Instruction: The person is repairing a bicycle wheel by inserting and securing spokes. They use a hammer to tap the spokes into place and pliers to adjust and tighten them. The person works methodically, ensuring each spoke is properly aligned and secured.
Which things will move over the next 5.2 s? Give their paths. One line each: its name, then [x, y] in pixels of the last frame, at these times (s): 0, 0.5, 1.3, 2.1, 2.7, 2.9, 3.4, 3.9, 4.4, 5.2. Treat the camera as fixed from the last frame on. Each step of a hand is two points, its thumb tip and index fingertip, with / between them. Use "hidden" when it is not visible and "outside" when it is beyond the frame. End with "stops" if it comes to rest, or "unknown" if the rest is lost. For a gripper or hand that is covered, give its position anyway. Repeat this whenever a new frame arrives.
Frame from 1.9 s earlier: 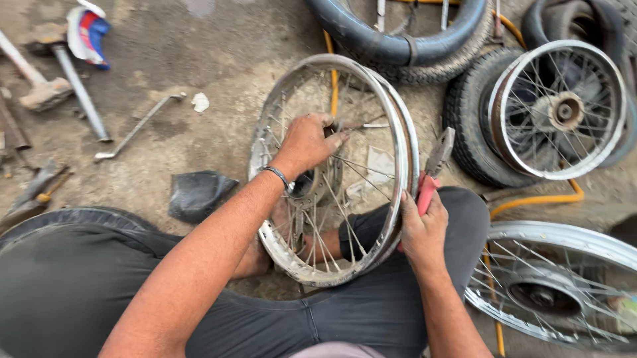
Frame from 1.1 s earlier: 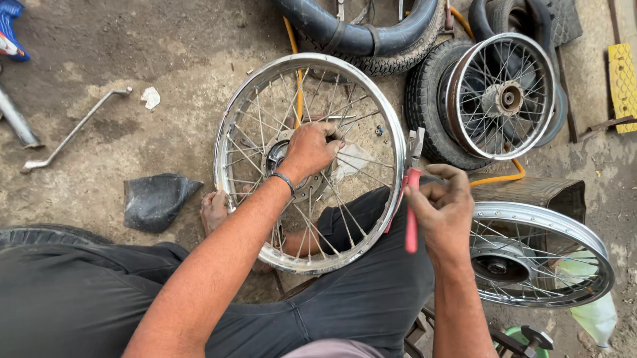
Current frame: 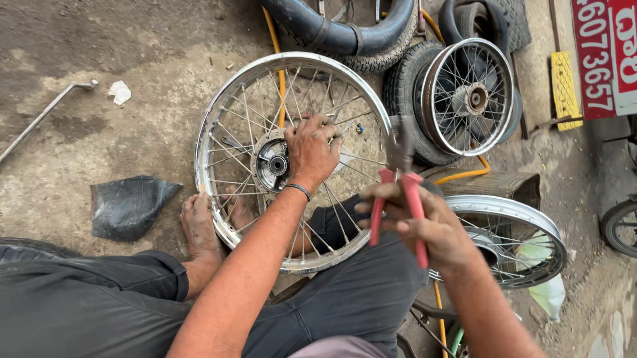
rusty spoked metal wheel: [294, 163] [290, 161] [297, 166] [298, 160] [297, 169] [301, 165] [301, 168] [297, 175] [190, 169] [242, 153]
red-handled pliers: [400, 189] [378, 173] [383, 165] [379, 146] [363, 150] [375, 161] [421, 169] [520, 130] [351, 88] [272, 100]
left hand: [341, 144]/[340, 139] [346, 148]/[343, 141] [353, 150]/[351, 140] [341, 146]/[348, 141] [338, 144]/[339, 131] [332, 156]/[331, 146] [330, 151]/[327, 141] [334, 145]/[333, 134] [210, 144]/[218, 150] [258, 173]/[257, 163]
right hand: [404, 229]/[379, 193] [381, 189]/[373, 184] [385, 184]/[387, 183] [399, 167]/[403, 148] [374, 154]/[394, 167] [384, 182]/[417, 188] [442, 192]/[474, 207] [567, 159]/[539, 191] [362, 74]/[359, 78] [291, 173]/[296, 168]

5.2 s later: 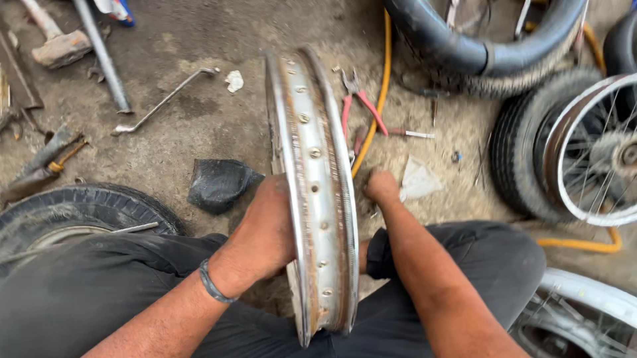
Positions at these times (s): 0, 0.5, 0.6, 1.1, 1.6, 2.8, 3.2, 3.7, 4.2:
rusty spoked metal wheel: [314, 194] [306, 238] [292, 251] [313, 250] [305, 247] [317, 221] [311, 212] [311, 200] [311, 195]
long metal tongs: [354, 220] [354, 220] [354, 220] [354, 220] [354, 220] [354, 220] [354, 220] [357, 204] [380, 140]
left hand: [326, 218]/[327, 205] [310, 217]/[315, 202] [299, 228]/[304, 204] [308, 222]/[318, 214] [318, 229]/[328, 217] [311, 226]/[326, 221] [308, 227]/[316, 207] [295, 219]/[306, 208] [297, 221]/[305, 206]
right hand: [369, 187]/[375, 182] [381, 136]/[385, 137] [441, 93]/[443, 91] [318, 225]/[313, 216] [324, 249]/[327, 247] [365, 211]/[370, 202] [344, 178]/[345, 172] [340, 204]/[341, 196] [366, 148]/[370, 140]

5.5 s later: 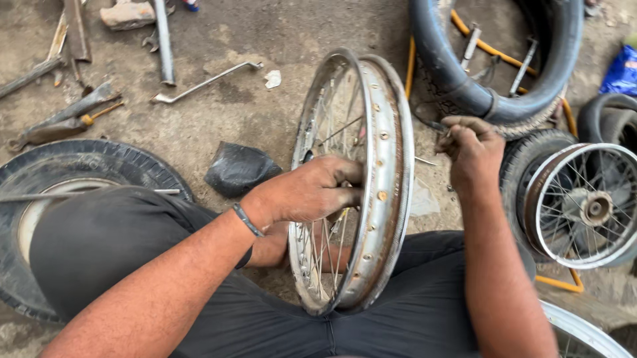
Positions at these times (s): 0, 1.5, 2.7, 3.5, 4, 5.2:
rusty spoked metal wheel: [350, 184] [353, 218] [370, 212] [375, 206] [371, 204] [365, 179]
left hand: [360, 198]/[373, 193] [354, 208]/[367, 209] [401, 223]/[418, 172] [402, 215]/[406, 178] [396, 208]/[404, 207] [412, 209]/[419, 200]
right hand: [454, 126]/[445, 119] [361, 211]/[366, 192] [392, 223]/[386, 201] [391, 199]/[380, 194] [383, 214]/[384, 197] [429, 202]/[417, 196]

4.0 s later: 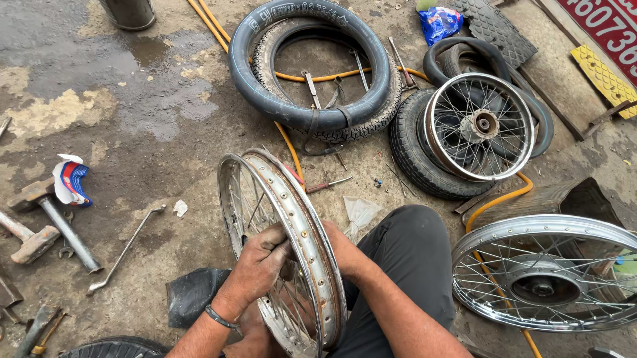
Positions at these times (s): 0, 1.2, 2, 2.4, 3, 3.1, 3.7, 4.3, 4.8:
rusty spoked metal wheel: [282, 254] [265, 239] [268, 236] [270, 236] [268, 241] [267, 245] [272, 244] [263, 243] [265, 240]
small metal spoke wrench: hidden hidden hidden hidden [425, 154] [410, 152] [353, 189] hidden hidden
left hand: [294, 245]/[303, 239] [299, 240]/[302, 229] [298, 240]/[303, 231] [297, 236]/[305, 225] [292, 239]/[297, 236] [283, 230]/[288, 228] [273, 225]/[259, 216] [273, 217]/[277, 209] [279, 212]/[287, 212]
right hand: [300, 254]/[296, 238] [322, 221]/[316, 221] [325, 224]/[319, 226] [341, 219]/[318, 228] [428, 123]/[429, 126] [414, 131]/[410, 138] [356, 187]/[349, 183] [370, 172]/[361, 164] [364, 170]/[358, 162]

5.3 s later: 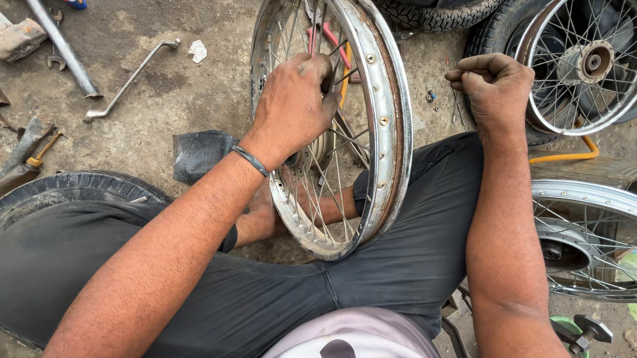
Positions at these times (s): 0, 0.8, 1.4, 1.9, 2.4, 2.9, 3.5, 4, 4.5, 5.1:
rusty spoked metal wheel: [330, 124] [332, 124] [341, 119] [339, 122] [338, 120] [336, 126] [338, 123] [347, 121] stops
left hand: [337, 90]/[326, 80] [355, 104]/[370, 95] [353, 105]/[364, 103] [344, 104]/[356, 101] [349, 101]/[362, 93] [352, 104]/[363, 103] [351, 104]/[363, 100] [333, 96]/[346, 83] [335, 99]/[346, 86] [335, 96]/[345, 79]
right hand: [471, 75]/[462, 64] [466, 62]/[470, 47] [378, 105]/[393, 88] [384, 98]/[394, 84] [370, 97]/[383, 86] [369, 95]/[381, 90] [381, 93]/[375, 82] [381, 97]/[379, 80] stops

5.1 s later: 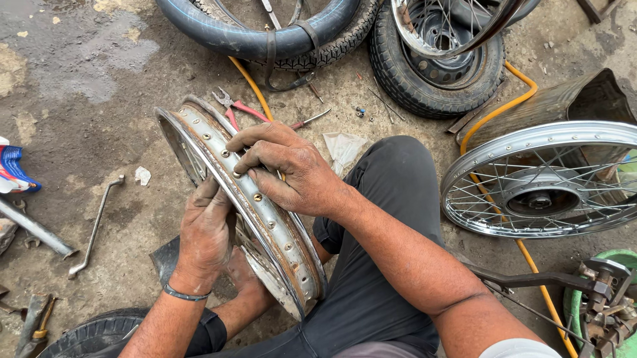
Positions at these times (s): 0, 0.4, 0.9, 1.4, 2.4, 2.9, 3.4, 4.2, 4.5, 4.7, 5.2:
rusty spoked metal wheel: [242, 207] [239, 206] [237, 204] [238, 209] [240, 207] [240, 200] [238, 202] [232, 202] [231, 200] [229, 207] [206, 204]
left hand: [227, 186]/[235, 165] [233, 193]/[229, 164] [231, 193]/[229, 163] [226, 189]/[239, 170] [239, 200]/[229, 170] [249, 224]/[233, 180] [254, 219]/[242, 183] [261, 239]/[252, 223] [264, 260]/[270, 243] [274, 276]/[289, 263] [231, 257]/[241, 246]
right hand: [255, 175]/[241, 171] [254, 176]/[240, 171] [257, 177]/[240, 171] [255, 178]/[241, 172] [263, 166]/[261, 141] [264, 183]/[254, 192] [264, 187]/[247, 185] [272, 184]/[259, 185] [268, 182]/[258, 176] [260, 188]/[249, 177] [199, 176]/[221, 185]

